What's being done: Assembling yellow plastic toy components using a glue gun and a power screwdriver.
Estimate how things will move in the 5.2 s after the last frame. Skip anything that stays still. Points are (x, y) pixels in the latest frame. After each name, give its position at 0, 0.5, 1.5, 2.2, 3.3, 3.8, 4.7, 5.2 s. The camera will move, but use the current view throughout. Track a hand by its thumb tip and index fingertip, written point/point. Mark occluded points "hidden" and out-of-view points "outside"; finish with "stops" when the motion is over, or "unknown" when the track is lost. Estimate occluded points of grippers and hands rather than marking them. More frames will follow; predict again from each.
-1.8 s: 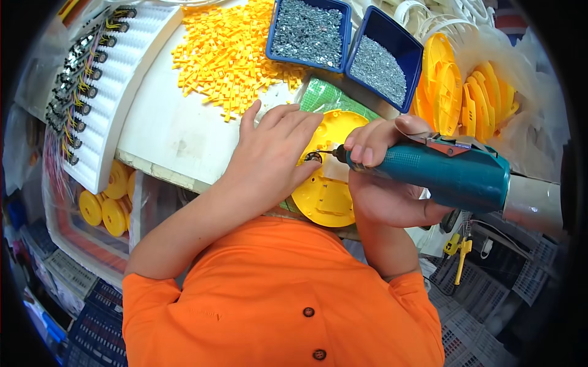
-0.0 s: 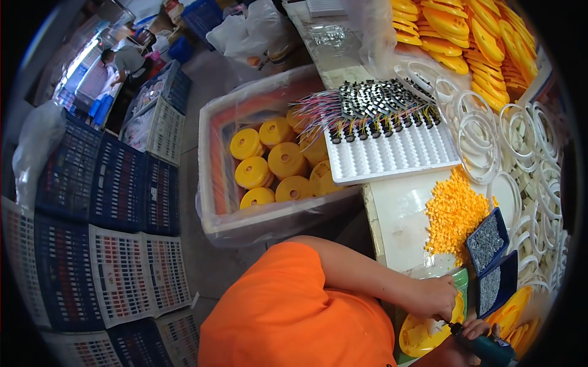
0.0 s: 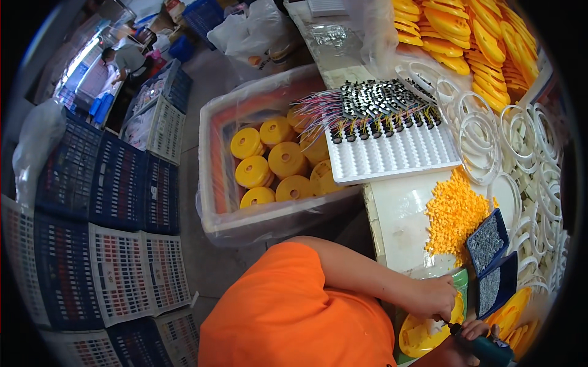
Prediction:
teal power screwdriver: (487, 348) (483, 348) (476, 365) outside (462, 363) (462, 354) (473, 355) (496, 355)
left hand: (433, 319)/(435, 322) (436, 319)/(435, 322) (430, 315)/(439, 318) (400, 344)/(413, 343) (481, 235)/(484, 236) (429, 306)/(431, 301) (443, 300)/(441, 299) (420, 286)/(423, 270)

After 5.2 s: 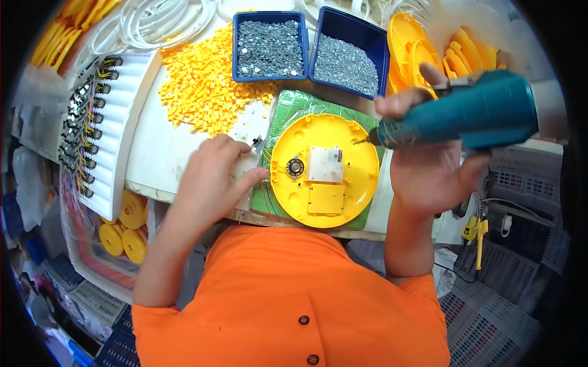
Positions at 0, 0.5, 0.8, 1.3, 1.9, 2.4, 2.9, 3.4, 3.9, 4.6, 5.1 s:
teal power screwdriver: (459, 115) (431, 68) stops
round yellow toy base with white gearbox: (324, 171) (324, 171) (324, 171) (324, 171) (324, 171) (324, 171) (324, 171) (324, 171) (330, 144) stops
yellow soldering gun: (481, 231) (481, 231) (474, 234) (474, 241) (443, 203) (440, 205) (403, 227) (405, 223) (400, 220) (358, 205) (351, 205)
small green switch board with wires: (257, 143) (257, 143) (257, 143) (257, 143) (257, 178) (262, 182) (259, 186) hidden hidden hidden hidden
left hand: (260, 168)/(244, 154) (227, 164)/(239, 165) (207, 169)/(218, 167) (247, 167)/(259, 158) (246, 168)/(241, 162) (241, 181)/(252, 171) (222, 180)/(223, 176) (293, 220)/(298, 217) (304, 190)/(304, 186) (299, 164)/(296, 163) (299, 165)/(297, 164)
right hand: (499, 164)/(421, 65) (450, 208)/(444, 201) (475, 238)/(472, 235) (473, 261)/(475, 251) (447, 222)/(450, 203) (445, 225)/(451, 205) (410, 245)/(420, 217) (411, 242)/(420, 216) (409, 240)/(419, 215) (360, 231)/(377, 207) (356, 231)/(370, 212)

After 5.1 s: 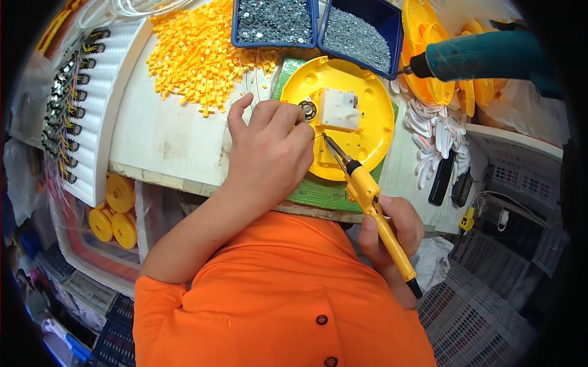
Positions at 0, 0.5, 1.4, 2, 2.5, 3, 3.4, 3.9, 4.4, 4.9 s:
yellow soldering gun: (364, 188) (370, 191) (395, 195) (413, 204) (408, 212) (382, 212) (380, 212) (392, 211) (428, 167) (398, 118)
small green switch board with wires: hidden hidden (270, 146) (267, 126) (266, 134) (264, 141) (262, 141) stops
left hand: (303, 141)/(302, 140) (306, 140)/(304, 138) (252, 110)/(263, 103) (183, 117)/(193, 112) (334, 167)/(335, 159) (335, 160)/(339, 155) (332, 159)/(338, 156) (331, 160)/(336, 156) (331, 161)/(337, 157) (236, 127)/(246, 120)
right hand: (365, 217)/(383, 197) (367, 220)/(385, 199) (394, 228)/(416, 206) (415, 228)/(428, 206) (410, 234)/(423, 214) (379, 237)/(400, 219) (378, 236)/(397, 218) (387, 238)/(412, 217) (401, 202)/(421, 177) (364, 150)/(393, 129)

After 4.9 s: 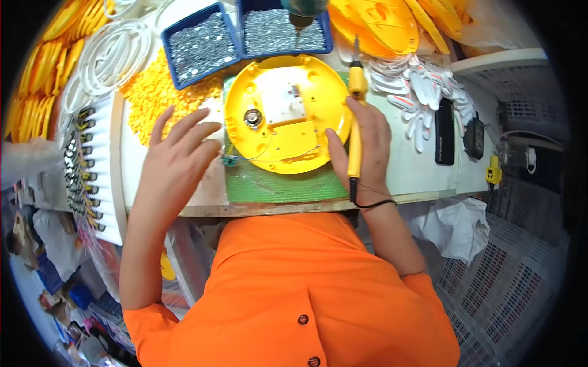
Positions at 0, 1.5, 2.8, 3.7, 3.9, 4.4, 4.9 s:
round yellow toy base with white gearbox: (288, 115) (297, 152) stops
yellow soldering gun: (356, 87) (377, 138) (362, 164) (384, 158) (381, 161) (369, 164) (366, 163)
left hand: (205, 152)/(210, 144) (304, 142)/(299, 136) (294, 135)/(284, 133) (294, 135)/(287, 132) (286, 144)/(284, 137) (292, 144)/(291, 139) (292, 143)/(288, 141)
right hand: (336, 132)/(352, 101) (369, 178)/(380, 145) (382, 191)/(383, 166) (403, 184)/(399, 159) (401, 185)/(397, 160) (392, 188)/(389, 163) (391, 188)/(387, 162)

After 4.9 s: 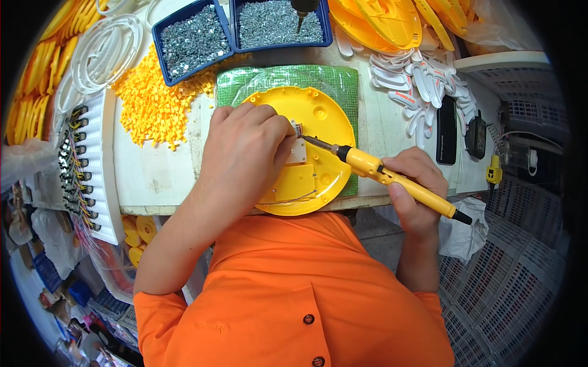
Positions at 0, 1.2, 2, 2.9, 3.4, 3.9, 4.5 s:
yellow soldering gun: (365, 164) (503, 171) stops
small green switch board with wires: hidden hidden hidden (230, 171) (232, 164) (237, 162) (243, 160)
left hand: (287, 141)/(283, 139) (269, 136)/(265, 134) (157, 144)/(155, 139) (185, 122)/(180, 118) (227, 168)/(232, 167) (229, 168)/(227, 155) (227, 161)/(231, 148)
right hand: (391, 189)/(387, 161) (501, 180)/(503, 173) (236, 202)/(221, 189) (240, 183)/(230, 163) (237, 172)/(234, 156) (250, 175)/(238, 149) (249, 169)/(241, 149)

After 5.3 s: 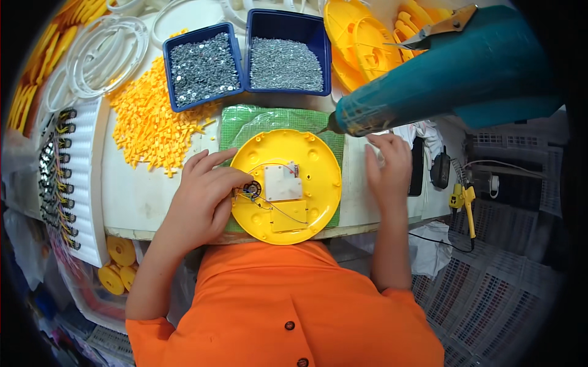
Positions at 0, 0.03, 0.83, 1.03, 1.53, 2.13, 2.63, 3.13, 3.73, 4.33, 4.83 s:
teal power screwdriver: (441, 81) (441, 81) (441, 81) (441, 81) (441, 81) (441, 81) (441, 81) (441, 81) (441, 81) (360, 11) hidden
round yellow toy base with white gearbox: (285, 186) (285, 186) (285, 187) (284, 186) (285, 186) (288, 188) (273, 175) (307, 184) stops
curved white plastic strip: (376, 142) (376, 142) (273, 128) (278, 127) (278, 129) (280, 133) (283, 119) stops
round yellow ribbed cover: hidden hidden hidden hidden hidden hidden hidden (419, 34) (334, 177) (219, 183) (208, 197)
left hand: (225, 192)/(246, 181) (226, 193)/(246, 181) (230, 189)/(235, 176) (231, 189)/(236, 177) (230, 188)/(237, 177) (231, 187)/(237, 178) (210, 182)/(213, 170) (195, 178)/(204, 165) (209, 83)/(297, 104) (142, 169)/(175, 143) (131, 188)/(161, 158)
right hand: (361, 157)/(363, 141) (372, 153)/(374, 140) (296, 130)/(293, 121) (303, 132)/(299, 122) (307, 134)/(300, 124) (303, 140)/(301, 125) (317, 146)/(320, 136) (410, 78)/(419, 77) (348, 232)/(348, 238) (346, 59)/(344, 56) outside

